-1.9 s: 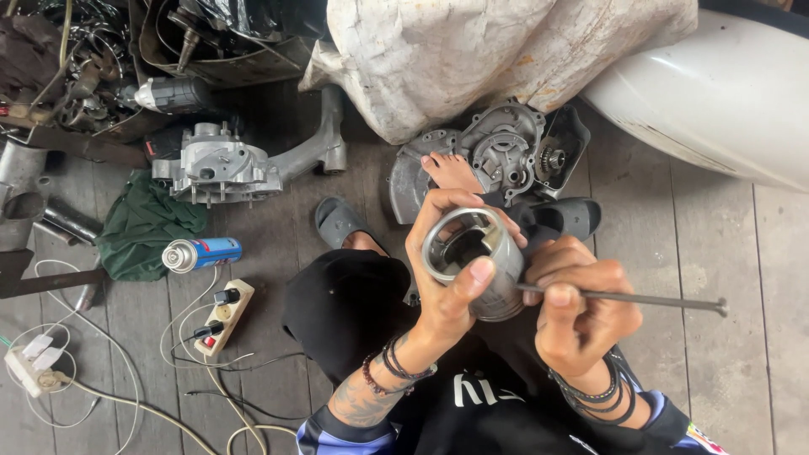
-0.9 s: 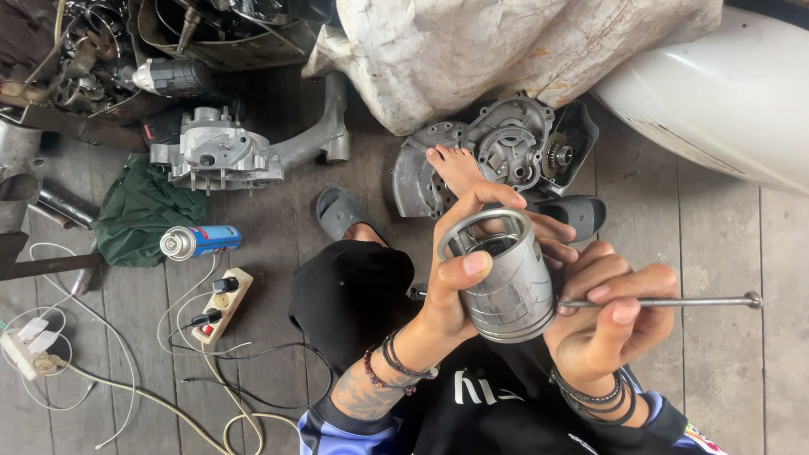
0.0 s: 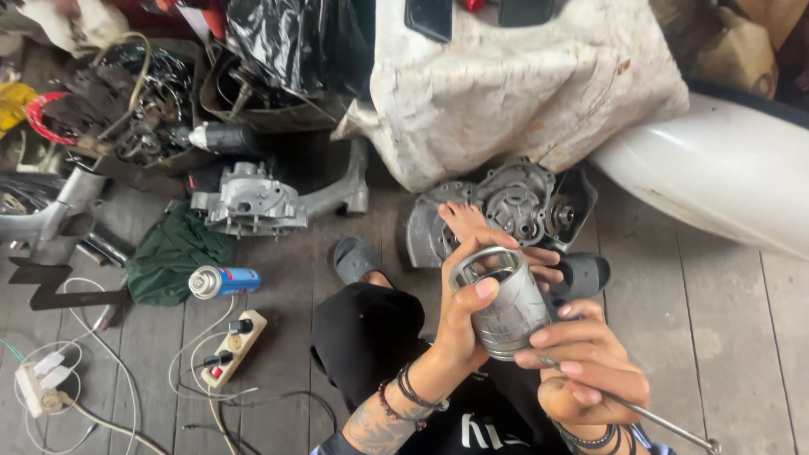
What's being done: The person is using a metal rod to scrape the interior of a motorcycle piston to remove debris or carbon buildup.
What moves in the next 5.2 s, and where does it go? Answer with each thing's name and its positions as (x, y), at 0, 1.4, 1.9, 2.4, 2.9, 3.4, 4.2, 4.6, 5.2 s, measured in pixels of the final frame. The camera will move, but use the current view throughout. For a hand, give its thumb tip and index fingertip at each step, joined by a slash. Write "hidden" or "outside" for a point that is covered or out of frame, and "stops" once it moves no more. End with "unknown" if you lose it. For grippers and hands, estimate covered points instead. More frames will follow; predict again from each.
silver aluminium piston: (503, 303) (520, 309) (522, 307) (520, 307) (516, 308) (517, 309) (515, 310) (536, 297) (492, 263)
long nail-like metal rod: (628, 404) (570, 351) (568, 349) (564, 354) (558, 351) (559, 352) (556, 353) (617, 324) (582, 299)
left hand: (491, 291)/(514, 250) (532, 315)/(536, 308) (530, 316)/(527, 308) (528, 316)/(523, 313) (512, 303)/(505, 307) (516, 312)/(506, 315) (512, 309)/(505, 312) (581, 357)/(555, 266) (452, 238)/(472, 197)
right hand: (591, 389)/(582, 364) (547, 350)/(538, 326) (547, 342)/(533, 322) (538, 343)/(525, 324) (530, 338)/(518, 321) (528, 339)/(517, 321) (529, 340)/(515, 325) (602, 317)/(574, 282) (503, 341)/(551, 250)

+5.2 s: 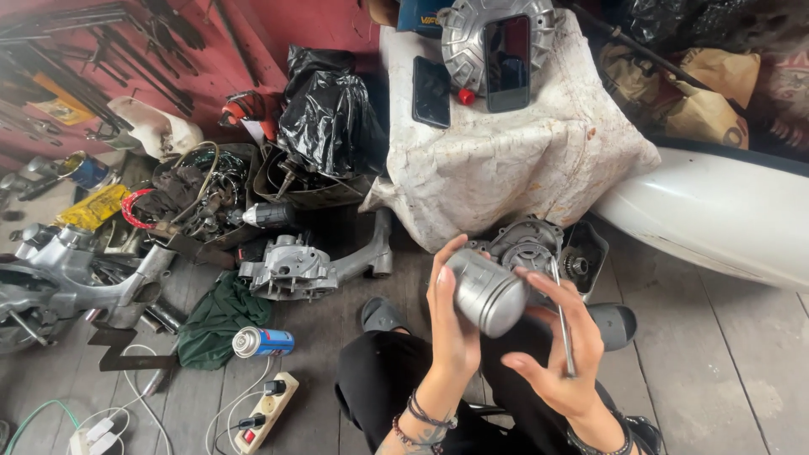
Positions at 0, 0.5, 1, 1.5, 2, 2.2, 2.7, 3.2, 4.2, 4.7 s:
silver aluminium piston: (485, 292) (502, 356) (501, 304) (494, 299) (489, 309) stops
long nail-like metal rod: (562, 316) (573, 353) (608, 316) (616, 327) (604, 329) (595, 342) (582, 347) (582, 346) (591, 335) (598, 348)
left hand: (448, 271)/(466, 238) (478, 329)/(516, 300) (504, 339)/(508, 252) (478, 295)/(495, 244) (499, 324)/(493, 272) (501, 318)/(488, 274) (496, 312)/(489, 271) (499, 309)/(491, 271) (503, 310)/(488, 276) (507, 315)/(490, 276)
right hand: (497, 358)/(531, 276) (525, 392)/(542, 324) (637, 336)/(618, 288) (589, 321)/(554, 320) (564, 320)/(546, 327) (548, 329)/(534, 335) (536, 336)/(514, 338) (534, 331)/(512, 333) (542, 318)/(531, 323) (550, 326)/(538, 329)

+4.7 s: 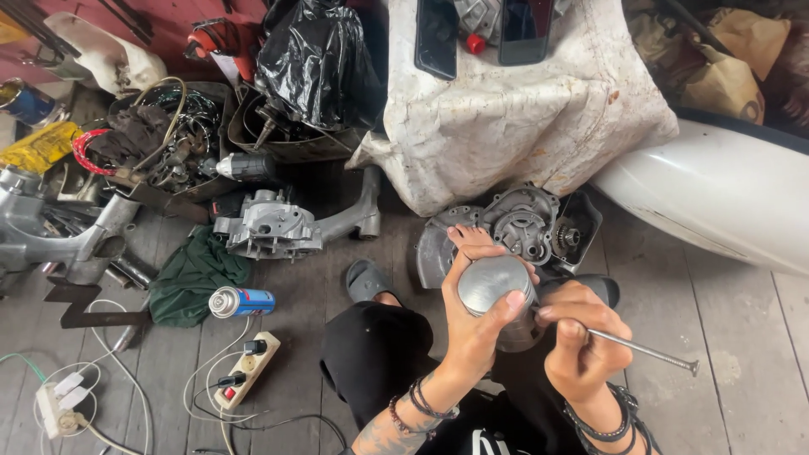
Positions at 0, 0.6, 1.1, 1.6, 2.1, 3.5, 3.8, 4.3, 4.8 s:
silver aluminium piston: (501, 298) (501, 296) (501, 298) (504, 301) (510, 310) (507, 319) (504, 320) (508, 330) (504, 324)
long nail-like metal rod: (614, 339) (610, 330) (603, 332) (613, 339) (623, 303) (633, 353) (632, 348) (642, 339) (636, 346)
left hand: (521, 301)/(504, 257) (520, 298)/(503, 256) (520, 301)/(505, 258) (526, 306)/(507, 261) (532, 312)/(515, 262) (491, 320)/(512, 290) (489, 322)/(507, 294) (490, 333)/(514, 306) (478, 321)/(505, 298)
right hand: (565, 313)/(549, 314) (555, 311)/(541, 319) (552, 317)/(536, 325) (563, 317)/(543, 323) (585, 286)/(552, 298) (592, 339)/(544, 338) (588, 332)/(543, 334) (608, 329)/(559, 337) (592, 332)/(548, 340)

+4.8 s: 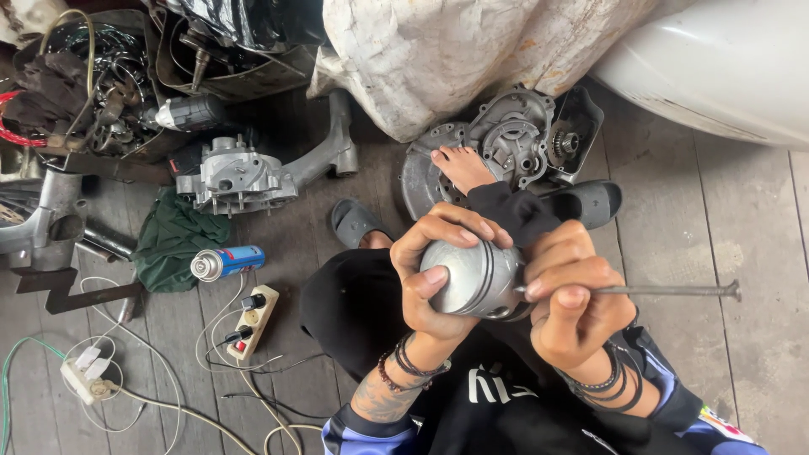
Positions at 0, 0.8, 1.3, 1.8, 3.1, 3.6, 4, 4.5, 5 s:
long nail-like metal rod: (627, 289) (612, 298) (619, 293) (629, 279) (614, 293) (606, 298) (587, 285) (576, 290) (597, 285)
left hand: (446, 278)/(475, 247) (434, 266)/(465, 235) (439, 267)/(471, 239) (446, 285)/(487, 251) (435, 264)/(472, 235) (451, 266)/(475, 228) (446, 261)/(467, 226) (442, 262)/(464, 229) (450, 262)/(469, 226)
right hand: (575, 279)/(527, 288) (555, 285)/(513, 291) (562, 280)/(518, 279) (570, 270)/(524, 277) (559, 288)/(518, 297) (549, 282)/(521, 285) (533, 274)/(506, 280) (520, 277)/(503, 285) (544, 268)/(518, 274)

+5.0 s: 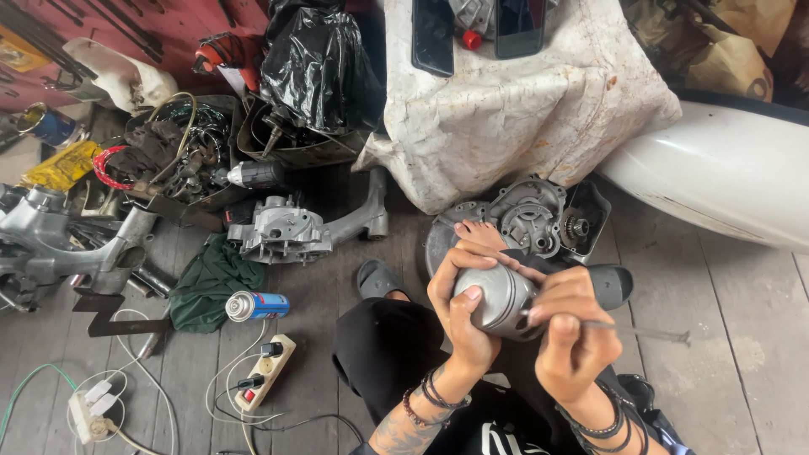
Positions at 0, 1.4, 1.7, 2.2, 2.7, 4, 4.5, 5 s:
silver aluminium piston: (498, 301) (505, 300) (517, 285) (518, 283) (494, 289) (488, 282) stops
long nail-like metal rod: (605, 326) (607, 320) (594, 294) (630, 283) (612, 313) (587, 310) (586, 308) (575, 312)
left hand: (479, 297)/(495, 269) (482, 289)/(497, 269) (544, 306)/(518, 242) (555, 312)/(534, 251) (480, 288)/(485, 246) (499, 276)/(491, 254) stops
right hand: (559, 308)/(536, 315) (564, 306)/(540, 311) (588, 288)/(562, 296) (598, 284)/(583, 282) (563, 306)/(555, 298) (528, 297)/(524, 297) (528, 295)/(522, 297) (521, 304)/(516, 307)

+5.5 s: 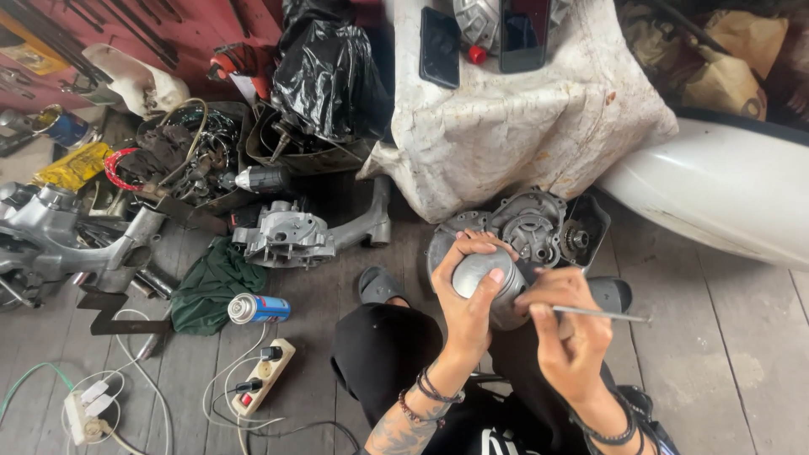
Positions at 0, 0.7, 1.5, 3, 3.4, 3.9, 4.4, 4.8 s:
silver aluminium piston: (490, 286) (516, 288) (512, 285) (502, 273) (489, 282) stops
long nail-like metal rod: (584, 312) (625, 283) (636, 301) (601, 302) (591, 317) (595, 316) (564, 340) (571, 341)
left hand: (502, 277)/(497, 260) (530, 300)/(503, 244) (502, 280)/(497, 250) (509, 276)/(505, 227) (493, 278)/(493, 237) (503, 287)/(491, 248) stops
right hand: (527, 305)/(518, 305) (581, 279)/(567, 276) (617, 289)/(595, 278) (582, 288)/(546, 283) (560, 297)/(533, 292) (559, 298)/(533, 300) (524, 323)/(505, 318) (527, 322)/(509, 314)

